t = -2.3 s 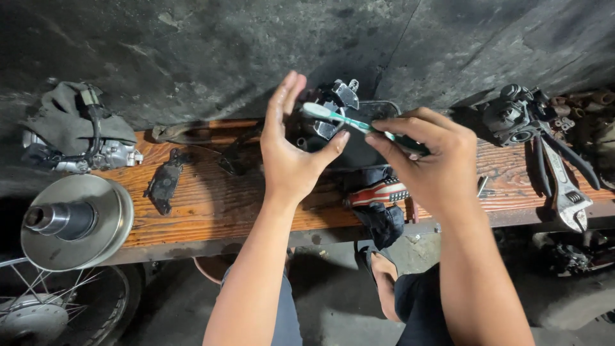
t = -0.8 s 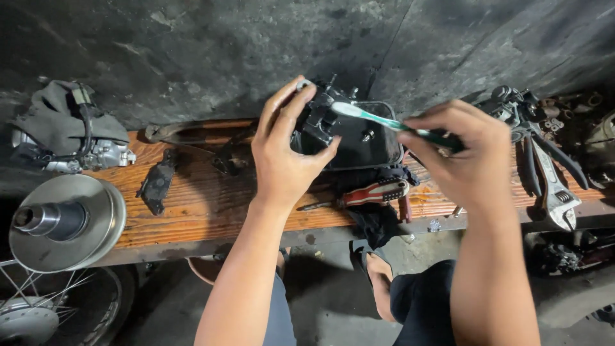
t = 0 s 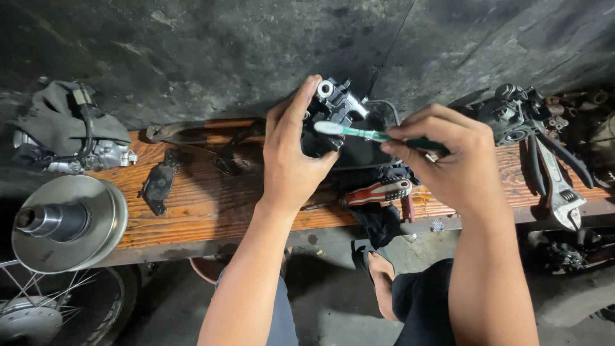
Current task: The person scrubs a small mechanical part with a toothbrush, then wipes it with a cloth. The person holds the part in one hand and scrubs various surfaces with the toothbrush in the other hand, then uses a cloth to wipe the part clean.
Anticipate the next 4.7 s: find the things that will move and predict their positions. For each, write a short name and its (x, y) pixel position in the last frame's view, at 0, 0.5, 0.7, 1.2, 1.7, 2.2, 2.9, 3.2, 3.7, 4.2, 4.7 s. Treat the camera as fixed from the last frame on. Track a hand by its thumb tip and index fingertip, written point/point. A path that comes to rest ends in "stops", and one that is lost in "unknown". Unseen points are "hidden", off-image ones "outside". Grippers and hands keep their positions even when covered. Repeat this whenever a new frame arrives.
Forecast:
green and white toothbrush: (379, 136) (386, 123) (385, 133) (401, 109) (389, 143) (408, 104) (380, 107) (389, 104) (397, 109) (393, 117) (439, 108)
black metal brake caliper: (330, 115) (333, 118) (336, 116) (346, 125) (339, 115) (335, 118) (333, 122) (340, 125) (339, 123) (339, 129) (349, 121)
left hand: (330, 145)/(311, 85) (337, 147)/(314, 87) (335, 149)/(317, 91) (342, 153)/(329, 93) (334, 136)/(327, 100) (341, 145)/(316, 84) (343, 150)/(314, 79) (345, 153)/(328, 84) (344, 145)/(329, 88) (343, 150)/(317, 89) (355, 141)/(327, 90)
right hand: (382, 146)/(389, 137) (391, 132)/(397, 122) (389, 143)/(392, 128) (406, 116)/(411, 108) (393, 146)/(396, 138) (408, 111)/(417, 96) (382, 112)/(388, 100) (388, 107)/(397, 96) (398, 111)/(408, 100) (395, 122)/(405, 112) (444, 115)/(452, 109)

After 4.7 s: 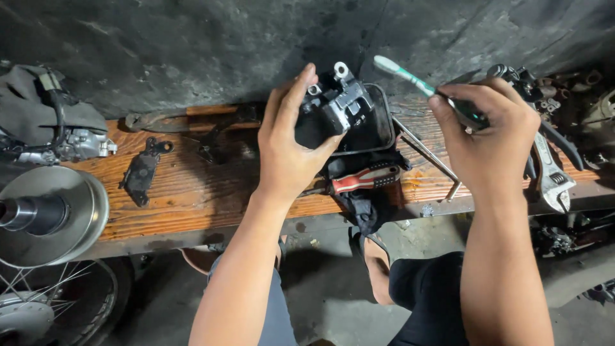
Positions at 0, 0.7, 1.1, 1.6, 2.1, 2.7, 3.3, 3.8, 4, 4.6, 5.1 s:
green and white toothbrush: (428, 89) (370, 132) (356, 139) (388, 133) stops
black metal brake caliper: (334, 104) (279, 100) (223, 128) (178, 186) (181, 191) (195, 191) (156, 218) (149, 231) (149, 231) (149, 231) (222, 180)
grey cloth: (38, 106) (38, 106) (38, 106) (38, 106) (38, 106) (38, 106) (38, 106) outside outside (181, 119) (271, 154)
left hand: (341, 125)/(309, 70) (295, 116)/(256, 76) (246, 137)/(220, 92) (193, 174)/(195, 149) (204, 186)/(203, 157) (211, 178)/(202, 158) (87, 119)/(51, 102) (18, 124)/outside outside (166, 175)/(134, 163) (239, 182)/(220, 171)
right hand: (433, 96)/(440, 90) (382, 138)/(377, 129) (343, 122)/(338, 108) (227, 205)/(216, 143) (232, 186)/(219, 144) (238, 181)/(235, 145) (199, 183)/(192, 147) (40, 155)/(29, 89) outside/(6, 67) (153, 128)/(138, 109) (255, 150)/(250, 139)

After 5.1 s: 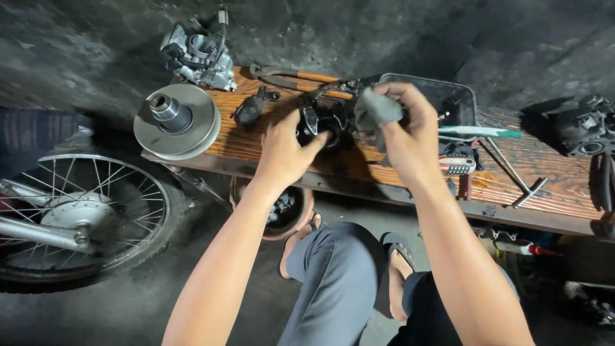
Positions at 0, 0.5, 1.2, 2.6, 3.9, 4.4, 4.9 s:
black metal brake caliper: (321, 127) (347, 114) (439, 70) (429, 65) hidden (423, 81) (426, 75)
grey cloth: (377, 110) (394, 98) (456, 106) (459, 121) (428, 94) (471, 84) (469, 98)
left hand: (329, 136)/(313, 126) (331, 122)/(337, 89) (435, 74)/(427, 46) (407, 87)/(405, 52) (403, 90)/(437, 54) (426, 84)/(425, 63) (379, 61)/(427, 53)
right hand: (365, 103)/(367, 90) (408, 113)/(398, 80) (466, 102)/(476, 89) (479, 102)/(474, 81) (419, 98)/(418, 70) (466, 86)/(485, 73) (482, 89)/(493, 95)

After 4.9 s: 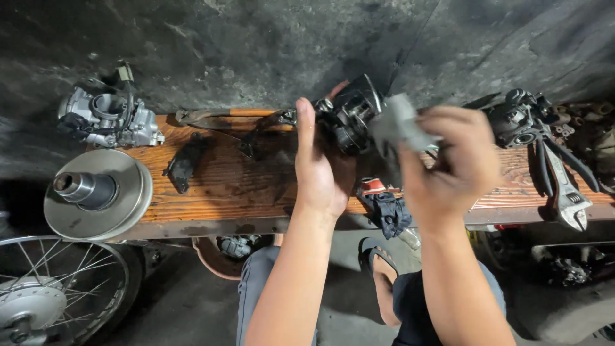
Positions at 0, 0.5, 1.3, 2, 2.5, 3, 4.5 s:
black metal brake caliper: (350, 115) (353, 109) (317, 112) (325, 115) (339, 120) (351, 124) (355, 123)
grey cloth: (398, 130) (372, 154) (344, 137) (352, 150) (363, 166) (375, 166) (401, 136)
left hand: (301, 103)/(349, 84) (345, 111)/(342, 110) (322, 113)/(337, 100) (334, 127)/(316, 112) (340, 131)/(331, 121) (360, 130)/(335, 125) (341, 118)/(355, 94)
right hand: (407, 122)/(419, 126) (360, 137)/(349, 120) (362, 141)/(371, 122) (348, 148)/(359, 135) (367, 129)/(380, 129) (389, 129)/(396, 132) (423, 112)/(418, 99)

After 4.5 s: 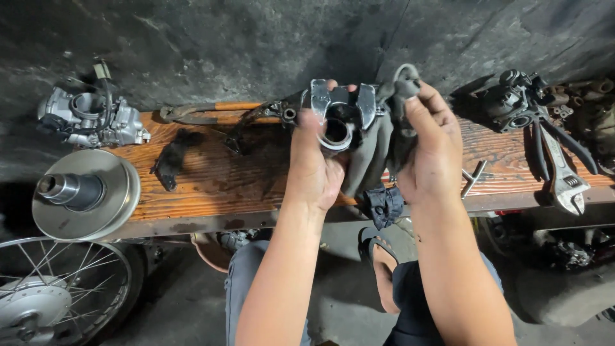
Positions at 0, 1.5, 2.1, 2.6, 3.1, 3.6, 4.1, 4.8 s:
black metal brake caliper: (336, 113) (324, 106) (318, 107) (323, 124) (317, 161) (312, 194) (297, 182) (290, 187)
grey cloth: (386, 125) (324, 134) (324, 129) (332, 149) (335, 168) (364, 197) (348, 189) (304, 197)
left hand: (319, 110)/(336, 83) (283, 109)/(313, 80) (278, 116)/(305, 79) (275, 133)/(319, 91) (305, 147)/(324, 127) (308, 189)/(293, 156) (322, 200)/(271, 147) (308, 205)/(303, 170)
right hand: (407, 99)/(402, 85) (337, 148)/(326, 116) (323, 162)/(313, 126) (336, 174)/(324, 160) (342, 175)/(329, 144) (385, 182)/(379, 170) (377, 178)/(375, 162) (339, 181)/(331, 169)

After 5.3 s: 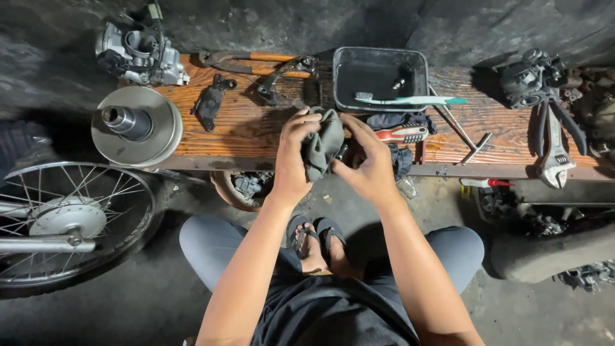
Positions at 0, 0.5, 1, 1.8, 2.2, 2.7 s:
black metal brake caliper: (344, 149) (321, 135) (329, 138) (320, 132) (321, 132) (320, 126)
grey cloth: (323, 142) (290, 162) (309, 147) (316, 152) (314, 158) hidden
left hand: (322, 144)/(322, 124) (279, 155)/(288, 145) (315, 179)/(325, 137) (324, 159)/(323, 141) (319, 157)/(311, 158) (335, 155)/(335, 144)
right hand: (333, 158)/(341, 116) (327, 153)/(342, 120) (325, 155)/(343, 122) (332, 158)/(339, 118) (324, 157)/(339, 119) (319, 160)/(340, 119)

